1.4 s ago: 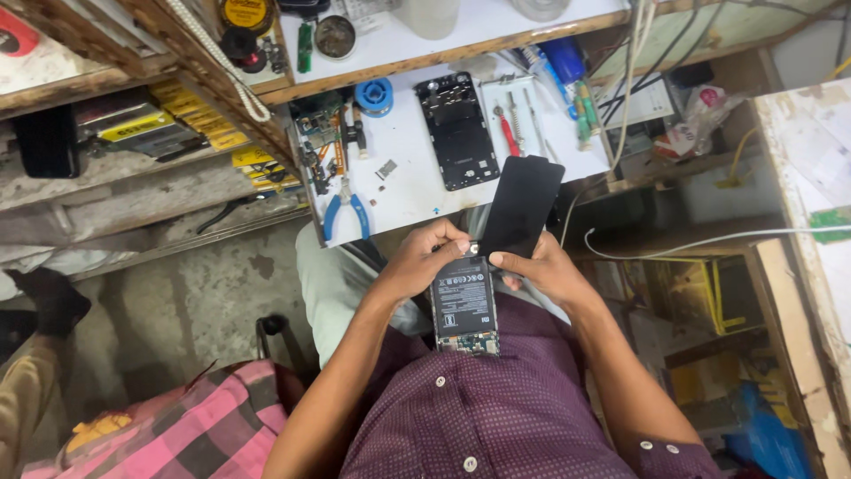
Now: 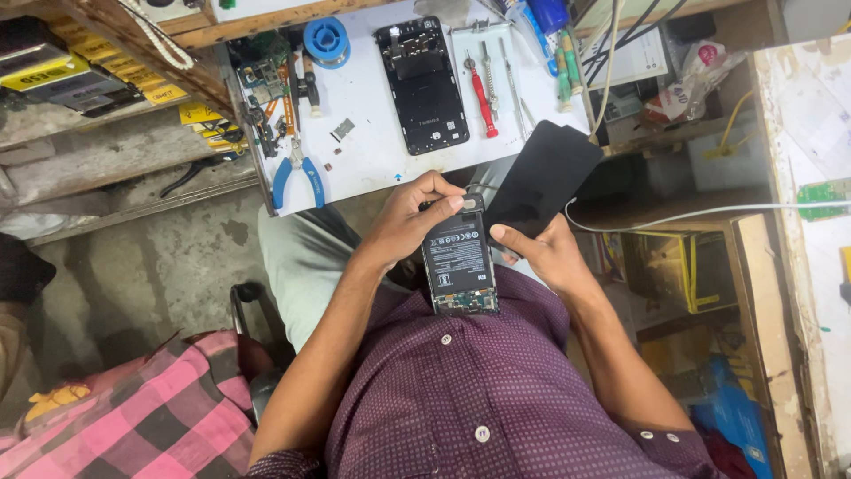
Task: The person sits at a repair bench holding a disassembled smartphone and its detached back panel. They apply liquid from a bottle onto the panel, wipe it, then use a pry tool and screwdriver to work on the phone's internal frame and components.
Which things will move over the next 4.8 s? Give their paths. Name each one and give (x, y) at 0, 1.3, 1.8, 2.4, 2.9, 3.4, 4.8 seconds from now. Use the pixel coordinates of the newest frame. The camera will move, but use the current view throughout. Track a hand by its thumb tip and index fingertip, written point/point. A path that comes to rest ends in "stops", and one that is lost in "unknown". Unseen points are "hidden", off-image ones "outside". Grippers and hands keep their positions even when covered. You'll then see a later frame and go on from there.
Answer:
flat glossy black phone panel: (541, 181) (532, 184) (535, 195) (529, 186) (531, 197) (565, 185) (526, 182)
right hand: (495, 229)/(496, 224) (488, 232)/(490, 232) (489, 239)/(491, 237) (484, 232)/(487, 228) (484, 242)/(487, 242) (503, 222)/(503, 219) (479, 220)/(484, 210)

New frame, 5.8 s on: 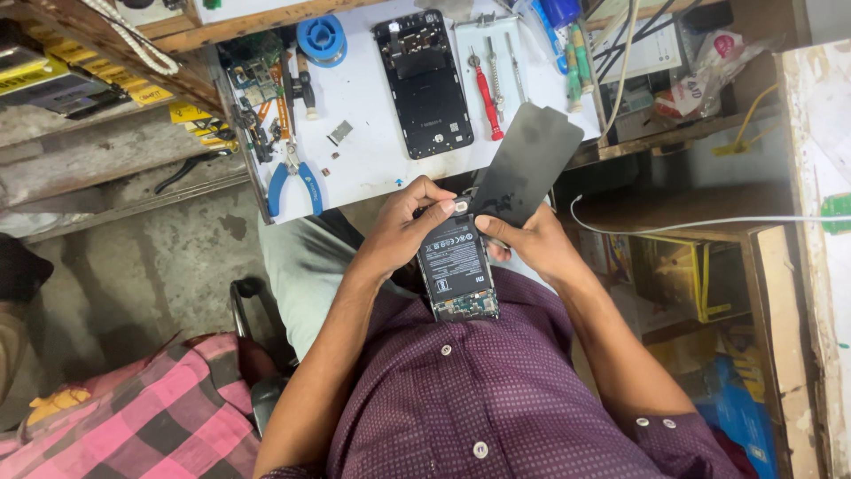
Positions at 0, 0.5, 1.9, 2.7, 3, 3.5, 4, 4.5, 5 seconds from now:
flat glossy black phone panel: (525, 168) (539, 196) (531, 187) (537, 217) (538, 187) (532, 208) (531, 232) (529, 208) (527, 200)
left hand: (451, 204)/(451, 204) (454, 208)/(453, 209) (451, 210)/(449, 207) (452, 214)/(449, 213) (457, 215)/(454, 211) (459, 220)/(456, 218) (457, 221)/(455, 220) (447, 209)/(446, 207) (443, 209)/(444, 202)
right hand: (480, 221)/(483, 222) (486, 243)/(491, 240) (483, 233)/(485, 239) (489, 259)/(493, 258) (487, 229)/(489, 233) (485, 248)/(492, 259) (488, 274)/(496, 281) (487, 247)/(490, 258) (480, 242)/(486, 254)

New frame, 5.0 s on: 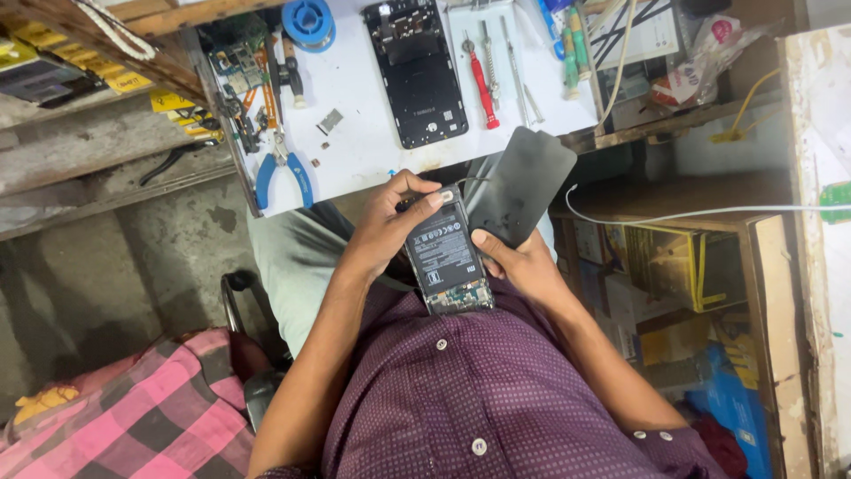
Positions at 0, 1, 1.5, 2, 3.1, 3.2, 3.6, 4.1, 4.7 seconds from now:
opened smartphone with exposed battery: (445, 253) (390, 220) (389, 216) (388, 204) (429, 189) stops
flat glossy black phone panel: (523, 190) (449, 135) (442, 129) (435, 109) (486, 97) (488, 98) (485, 99) (485, 97) (479, 101)
left hand: (437, 200)/(438, 193) (371, 210)/(401, 168) (364, 201)/(390, 160) (363, 187)/(389, 145) (407, 166)/(441, 130) (407, 166)/(441, 130) stops
right hand: (475, 233)/(481, 246) (487, 102)/(511, 67) unknown

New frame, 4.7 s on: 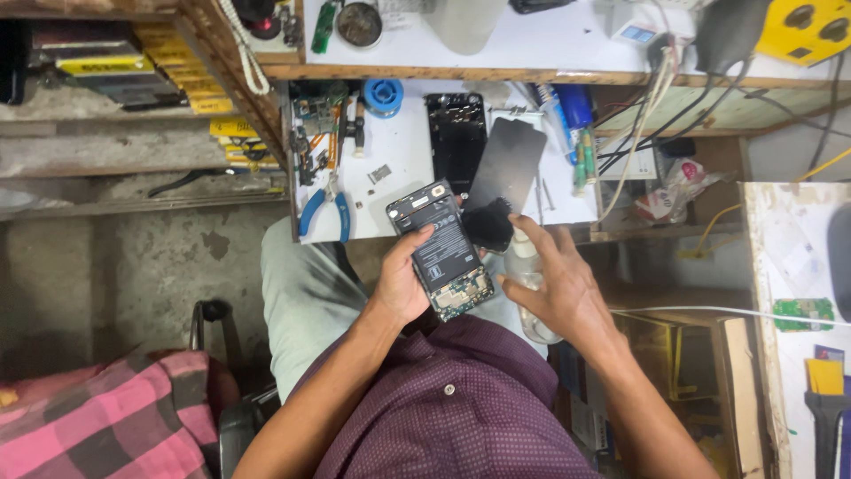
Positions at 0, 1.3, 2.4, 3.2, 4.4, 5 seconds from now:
opened smartphone with exposed battery: (440, 250) (431, 258) (437, 296) (436, 305) stops
flat glossy black phone panel: (503, 184) (503, 195) (531, 277) (522, 270) (518, 262) (519, 289)
clear plastic spray bottle: (533, 285) (580, 32) hidden hidden hidden hidden
left hand: (428, 228)/(459, 203) (414, 228)/(451, 223) (388, 248)/(448, 240) (426, 258)/(424, 251) (428, 260)/(427, 254) (430, 262)/(429, 256)
right hand: (506, 284)/(517, 219) (638, 23)/(709, 2) (482, 307)/(482, 302) (472, 301)/(476, 297) (472, 297)/(474, 298) (473, 320)/(477, 317)

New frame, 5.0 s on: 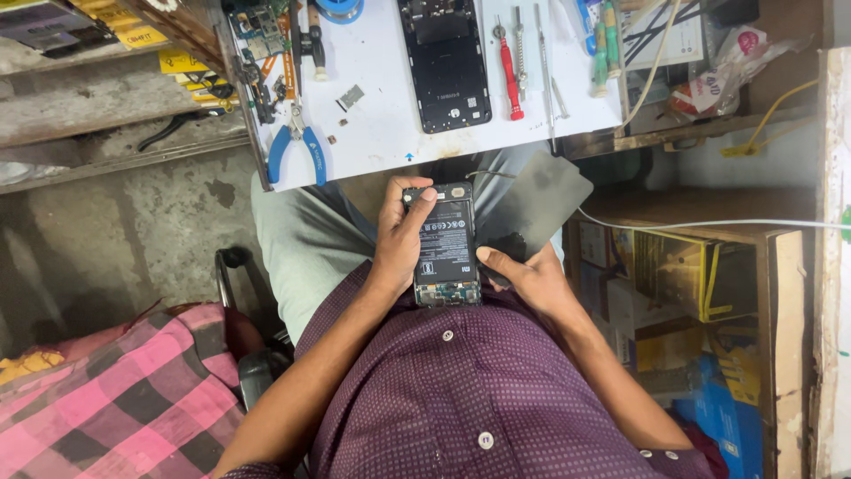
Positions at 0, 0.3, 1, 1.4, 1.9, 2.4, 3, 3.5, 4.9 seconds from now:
flat glossy black phone panel: (532, 213) (526, 194) (534, 206) (527, 204) (530, 200) (533, 184) (534, 206) (527, 241) (528, 223)
right hand: (482, 251)/(487, 247) (479, 235)/(483, 239) (483, 247)/(487, 241) (480, 245)/(486, 246) (478, 236)/(484, 234) (478, 222)/(481, 215) (480, 230)/(484, 247) (486, 260)/(494, 275) (480, 246)/(484, 261)

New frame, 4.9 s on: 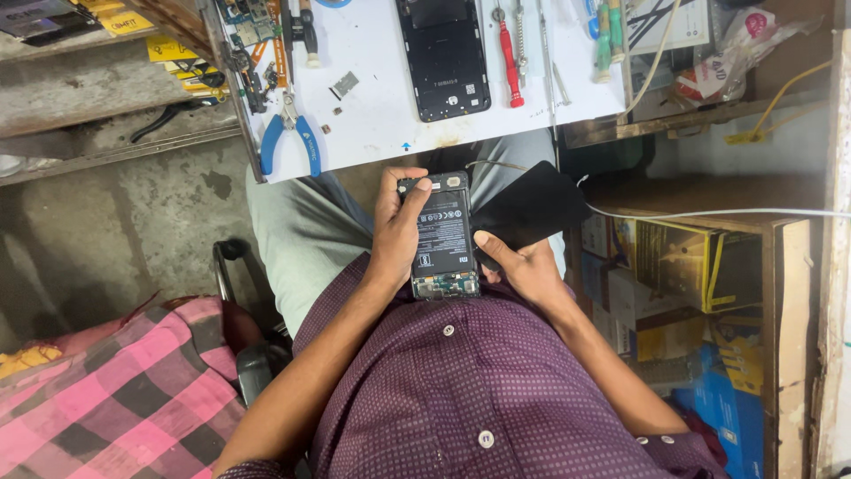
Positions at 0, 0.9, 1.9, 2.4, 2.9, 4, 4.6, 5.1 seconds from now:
flat glossy black phone panel: (528, 213) (526, 203) (535, 183) (531, 182) (526, 181) (522, 198) stops
right hand: (479, 237)/(483, 252) (477, 237)/(484, 253) (482, 219)/(485, 229) (476, 220)/(477, 224) (472, 218)/(474, 228) (472, 235)/(478, 249) (483, 249)/(486, 249) (481, 246)/(484, 236)

